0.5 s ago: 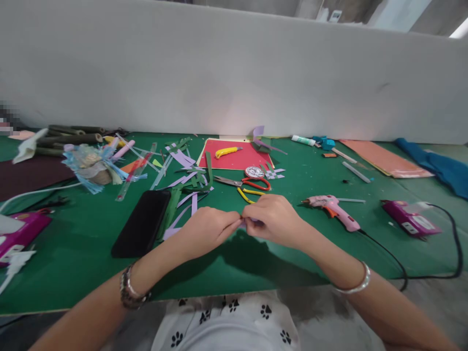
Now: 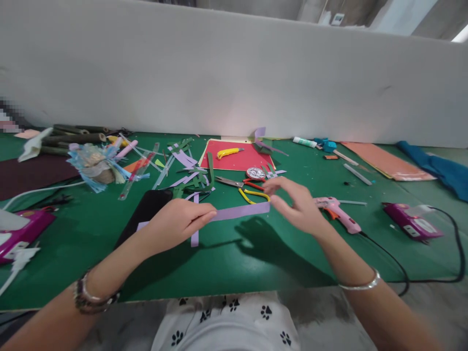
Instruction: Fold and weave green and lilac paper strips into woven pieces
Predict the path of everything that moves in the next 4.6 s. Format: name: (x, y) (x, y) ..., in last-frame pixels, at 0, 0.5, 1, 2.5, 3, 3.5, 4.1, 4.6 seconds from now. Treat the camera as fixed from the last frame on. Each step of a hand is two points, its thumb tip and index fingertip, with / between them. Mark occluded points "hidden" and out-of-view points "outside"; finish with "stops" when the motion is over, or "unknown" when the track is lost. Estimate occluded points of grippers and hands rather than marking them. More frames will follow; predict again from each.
lilac paper strip: (223, 214) (240, 216) (237, 201) (241, 212) (172, 205) (236, 217) (233, 218) (252, 174)
left hand: (210, 213)/(204, 227) (231, 209)/(224, 217) (171, 195)/(165, 205) (231, 212)/(219, 221) (235, 212)/(224, 221) (198, 204)/(191, 214) (204, 209)/(207, 189) (245, 198)/(234, 189)
right hand: (273, 197)/(267, 197) (243, 212)/(259, 226) (297, 192)/(318, 213) (272, 200)/(267, 209) (242, 218)/(246, 222) (269, 218)/(283, 232) (267, 222)/(281, 237) (280, 164)/(279, 158)

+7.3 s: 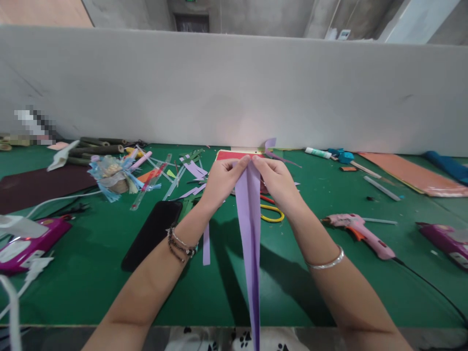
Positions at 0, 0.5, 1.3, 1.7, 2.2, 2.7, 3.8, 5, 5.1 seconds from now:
lilac paper strip: (250, 229) (243, 235) (255, 224) (255, 226) (244, 202) (245, 183) (239, 180) (244, 183) (244, 179)
lilac paper strip: hidden hidden (253, 168) (257, 168) (257, 170) (257, 167) (255, 168) (258, 159) (263, 154)
right hand: (250, 155)/(259, 176) (248, 161)/(257, 181) (252, 160)/(262, 176) (255, 154)/(263, 175) (261, 150)/(266, 174) (258, 151)/(266, 174) (255, 156)/(261, 175) (251, 161)/(260, 178) (254, 159)/(261, 177)

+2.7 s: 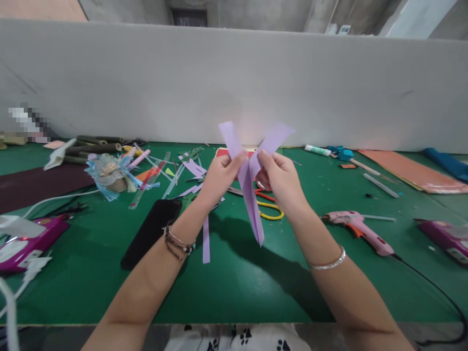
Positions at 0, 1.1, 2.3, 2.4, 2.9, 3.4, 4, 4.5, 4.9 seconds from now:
lilac paper strip: (244, 180) (238, 177) (243, 181) (243, 176) (246, 165) (237, 158) (238, 161) (238, 158) (241, 161)
lilac paper strip: (256, 164) (254, 165) (257, 156) (262, 151) (269, 150) (268, 153) (265, 153) (262, 153) (259, 157)
left hand: (250, 153)/(244, 173) (246, 154)/(245, 174) (253, 159)/(240, 181) (254, 160)/(243, 181) (257, 163)/(252, 181) (248, 155)/(247, 176) (249, 155)/(250, 177) (249, 155)/(250, 179) (253, 160)/(251, 181)
right hand: (257, 148)/(266, 171) (254, 153)/(260, 172) (250, 158)/(259, 175) (253, 157)/(261, 175) (264, 146)/(269, 171) (255, 156)/(264, 180) (257, 156)/(266, 176) (254, 158)/(263, 177) (254, 157)/(262, 174)

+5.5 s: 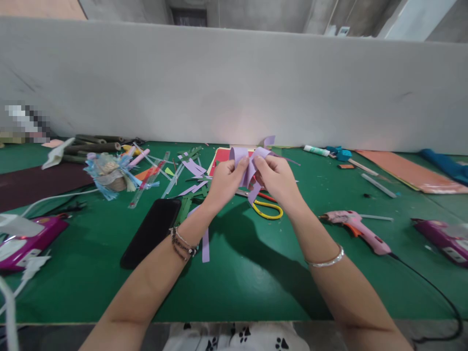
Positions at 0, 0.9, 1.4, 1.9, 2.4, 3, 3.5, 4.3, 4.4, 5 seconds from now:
lilac paper strip: (240, 155) (234, 152) (216, 144) (245, 180) (249, 186) (268, 261) (252, 261) (292, 240) (302, 252) (299, 258)
lilac paper strip: (259, 154) (261, 153) (280, 153) (284, 127) (283, 160) (289, 163) stops
left hand: (250, 157)/(251, 181) (244, 153)/(245, 183) (226, 139)/(231, 162) (238, 198)/(220, 213) (232, 198)/(227, 211) (244, 224)/(246, 237) (231, 240)/(243, 234) (245, 253)/(251, 246) (246, 255)/(252, 248) (246, 260)/(239, 259)
right hand: (254, 157)/(262, 176) (256, 162)/(262, 179) (279, 156)/(280, 164) (291, 123)/(290, 126) (287, 160)/(291, 162) (273, 260)/(261, 241) (257, 279)/(258, 271) (270, 260)/(260, 254) (261, 259)/(259, 260) (258, 259)/(257, 263)

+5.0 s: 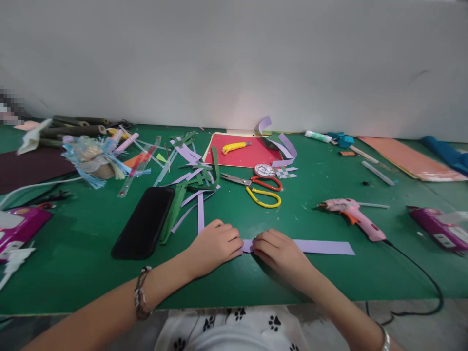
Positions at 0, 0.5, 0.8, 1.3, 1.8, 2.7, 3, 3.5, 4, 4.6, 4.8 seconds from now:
lilac paper strip: (296, 247) (302, 245) (302, 243) (304, 240) (304, 240) (307, 259) (243, 225) (234, 194) (233, 200) (227, 198) (231, 201)
left hand: (242, 249)/(236, 248) (243, 243)/(232, 247) (241, 242)/(231, 248) (238, 241)/(230, 247) (233, 240)/(226, 245) (235, 243)/(233, 244) (235, 217)/(232, 225) (236, 196)/(235, 206) (228, 190)/(230, 208) (235, 201)/(233, 212) (231, 198)/(232, 209)
right hand: (255, 248)/(254, 252) (255, 242)/(258, 247) (254, 240)/(259, 246) (253, 236)/(261, 244) (254, 235)/(261, 244) (255, 242)/(253, 247) (244, 232)/(241, 228) (236, 201)/(236, 215) (233, 206)/(229, 219) (232, 209)/(232, 225) (233, 210)/(239, 227)

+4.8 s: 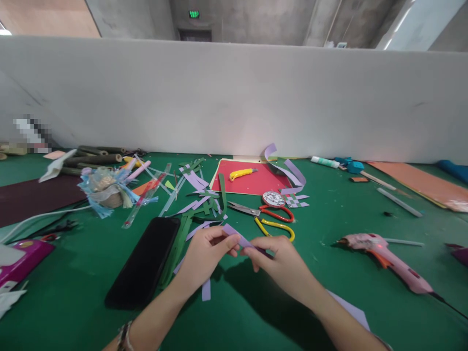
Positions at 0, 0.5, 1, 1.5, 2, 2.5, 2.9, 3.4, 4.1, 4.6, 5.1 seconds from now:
lilac paper strip: (240, 239) (240, 240) (242, 242) (246, 259) (244, 254) (245, 254) (245, 258) (246, 255) (255, 270) (262, 286) (261, 285)
left hand: (241, 237)/(242, 249) (235, 230)/(234, 247) (231, 230)/(224, 247) (246, 256)/(236, 258) (237, 254)/(230, 255) (237, 255)/(226, 260) (243, 259)/(233, 262) (239, 256)/(229, 260) (249, 275)/(240, 277) (256, 290)/(249, 291) (253, 283)/(244, 285)
right hand: (242, 250)/(250, 272) (243, 249)/(240, 268) (250, 252)/(247, 267) (248, 262)/(256, 278) (250, 262)/(259, 276) (252, 260)/(262, 274) (250, 262)/(260, 279) (253, 261)/(260, 272) (266, 274)/(268, 281) (273, 291)/(274, 298) (274, 288)/(280, 295)

